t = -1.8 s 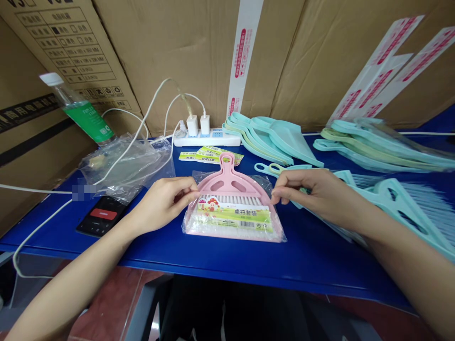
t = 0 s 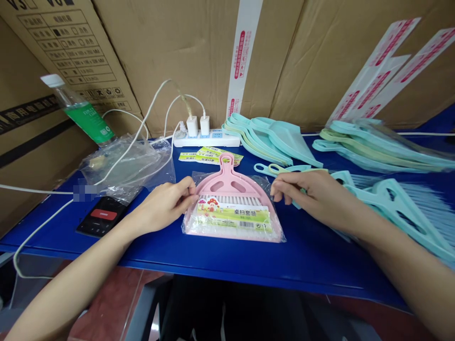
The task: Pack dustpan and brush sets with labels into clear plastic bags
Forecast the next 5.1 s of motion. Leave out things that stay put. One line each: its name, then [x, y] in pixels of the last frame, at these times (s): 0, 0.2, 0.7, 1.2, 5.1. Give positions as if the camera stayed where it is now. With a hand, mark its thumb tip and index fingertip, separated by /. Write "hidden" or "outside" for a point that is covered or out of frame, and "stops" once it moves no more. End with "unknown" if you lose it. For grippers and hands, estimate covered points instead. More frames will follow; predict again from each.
bagged pink dustpan and brush set: [231, 206] [231, 206] [231, 204] [242, 209] hidden
pile of blue and green brushes: [390, 207] [390, 207] [390, 207] [390, 207] [342, 212]
left hand: [196, 196]/[191, 202] [203, 210]/[192, 203] [200, 208]/[191, 206] [205, 230]/[194, 229] [291, 193]/[305, 186]
right hand: [268, 181]/[279, 203] [258, 204]/[268, 196] [262, 200]/[268, 199] [266, 191]/[251, 175] unknown

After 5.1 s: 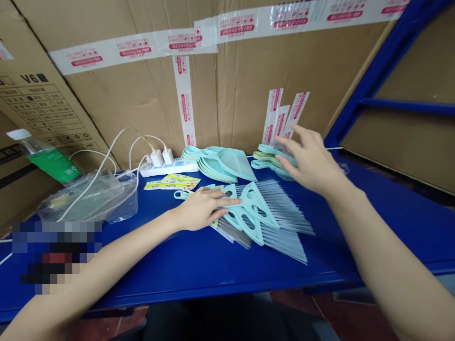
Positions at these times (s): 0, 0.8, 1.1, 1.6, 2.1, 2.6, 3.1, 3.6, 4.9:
light blue dustpan: [233, 162] [233, 162] [233, 162] [233, 162] [217, 170] [194, 181] [145, 242] [141, 256] [165, 236]
pile of blue and green brushes: [252, 220] [231, 217] [232, 212] [232, 212] [232, 212] [232, 212] [220, 216] [223, 214] [242, 218]
light blue hand brush: [267, 205] [246, 202] [252, 194] [264, 182] [261, 180] [262, 187] hidden hidden hidden
left hand: [228, 210]/[240, 202] [217, 197]/[227, 194] [225, 178]/[233, 181] [240, 159]/[242, 156] unknown

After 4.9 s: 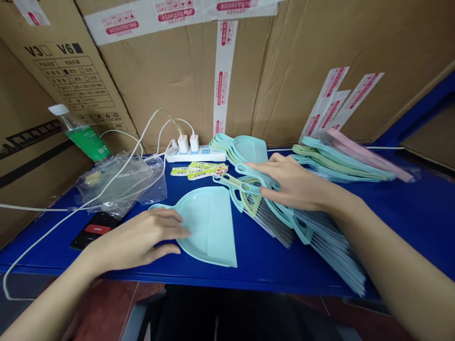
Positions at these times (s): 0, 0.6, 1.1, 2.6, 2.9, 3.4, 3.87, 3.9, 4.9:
light blue dustpan: [204, 224] [207, 236] [207, 236] [226, 239] [229, 245] stops
light blue hand brush: hidden hidden hidden [253, 225] [238, 235] [229, 241] [225, 241] stops
pile of blue and green brushes: [291, 216] [317, 227] [319, 217] [303, 207] stops
left hand: [187, 243]/[197, 241] [243, 224]/[246, 214] [267, 231]/[270, 217] [199, 192]/[203, 202] [206, 194]/[202, 209] [208, 197]/[206, 207] [208, 216]/[209, 212] stops
right hand: [256, 187]/[239, 167] [306, 229]/[282, 197] [307, 218]/[277, 190] [211, 224]/[191, 204] [203, 223]/[191, 212] [201, 226]/[191, 212] [195, 227]/[196, 206] [196, 227]/[197, 205] [198, 226]/[198, 197]

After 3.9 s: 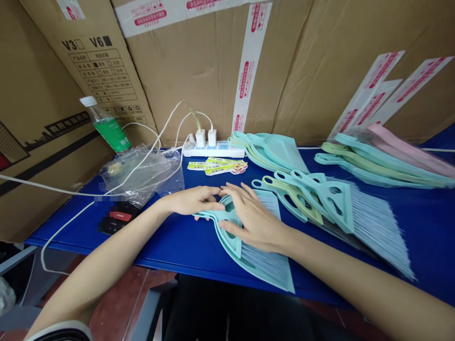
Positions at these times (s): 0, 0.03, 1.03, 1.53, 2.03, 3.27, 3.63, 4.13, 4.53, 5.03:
light blue dustpan: [249, 240] [249, 240] [249, 241] [246, 240] [240, 236] [230, 224] stops
light blue hand brush: [245, 237] [245, 237] [246, 240] [244, 232] [238, 229] [228, 217] [228, 217] [228, 217] [223, 216] [224, 216]
pile of blue and green brushes: [336, 209] [336, 209] [336, 209] [340, 206] [354, 212] [375, 215] [365, 212] stops
yellow-green paper label: hidden hidden hidden hidden hidden [216, 169] [234, 175] [237, 185] [236, 208] [240, 214]
left hand: [228, 210]/[228, 207] [228, 210]/[227, 207] [228, 212]/[226, 208] [224, 214]/[217, 213] [220, 207]/[211, 210] [208, 178]/[210, 177] [210, 174]/[216, 179] [215, 186]/[215, 189] [215, 190]/[219, 192] [215, 190]/[219, 192]
right hand: [215, 221]/[214, 200] [215, 220]/[215, 199] [218, 220]/[216, 191] [266, 181]/[252, 184] [259, 184]/[252, 185] [263, 183]/[257, 182] [260, 176]/[250, 165] [261, 193]/[252, 197] [233, 227]/[251, 228] [233, 242]/[227, 195]

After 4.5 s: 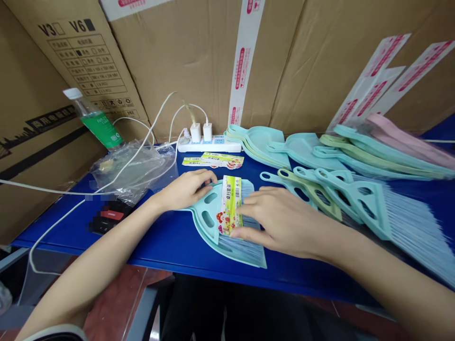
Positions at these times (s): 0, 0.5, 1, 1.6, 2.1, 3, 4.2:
light blue dustpan: [225, 220] [225, 220] [224, 219] [224, 217] [224, 214] [247, 199] [252, 184]
light blue hand brush: [218, 213] [218, 212] [219, 212] [219, 210] [220, 208] [241, 195] [249, 178]
yellow-green paper label: [231, 205] [235, 210] [239, 214] [239, 213] [238, 209] [260, 194] [267, 178]
clear plastic bag: hidden hidden hidden hidden hidden [141, 170] [158, 178]
left hand: [210, 186]/[214, 188] [210, 186]/[214, 188] [209, 185]/[213, 186] [209, 185]/[213, 185] [211, 183]/[213, 183] [154, 167]/[157, 162] [178, 175]/[182, 178]
right hand: [228, 224]/[246, 224] [227, 239]/[223, 191] [233, 244]/[226, 192] [232, 231]/[227, 191] [247, 183]/[245, 163] [253, 190]/[246, 167] [262, 175]/[266, 162]

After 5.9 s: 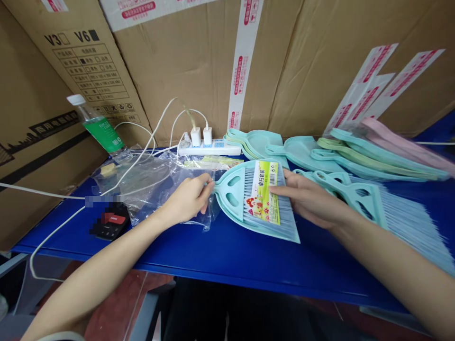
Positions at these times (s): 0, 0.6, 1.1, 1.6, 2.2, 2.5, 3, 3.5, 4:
light blue dustpan: [252, 198] [248, 194] [239, 200] [216, 198] [212, 195] [211, 193] [210, 194] [210, 196] [209, 199]
light blue hand brush: [247, 193] [244, 189] [235, 195] [215, 194] [211, 191] [210, 190] [210, 191] stops
yellow-green paper label: [265, 192] [262, 190] [251, 198] [241, 201] [236, 197] [232, 194] [228, 194] [227, 196] [226, 197]
clear plastic bag: [188, 194] [191, 193] [199, 200] [203, 199] [207, 197] [208, 195] [210, 195] [212, 198] [214, 200]
left hand: [212, 185]/[212, 195] [176, 177]/[179, 180] [186, 185]/[189, 189] [173, 177]/[177, 180] [169, 174]/[172, 178] stops
right hand: [259, 189]/[254, 174] [258, 186]/[257, 173] [252, 189]/[244, 180] [251, 190]/[251, 172] [242, 204]/[233, 197] [232, 206]/[231, 191] [231, 207]/[228, 189] [238, 211]/[246, 215] [251, 214]/[256, 222]

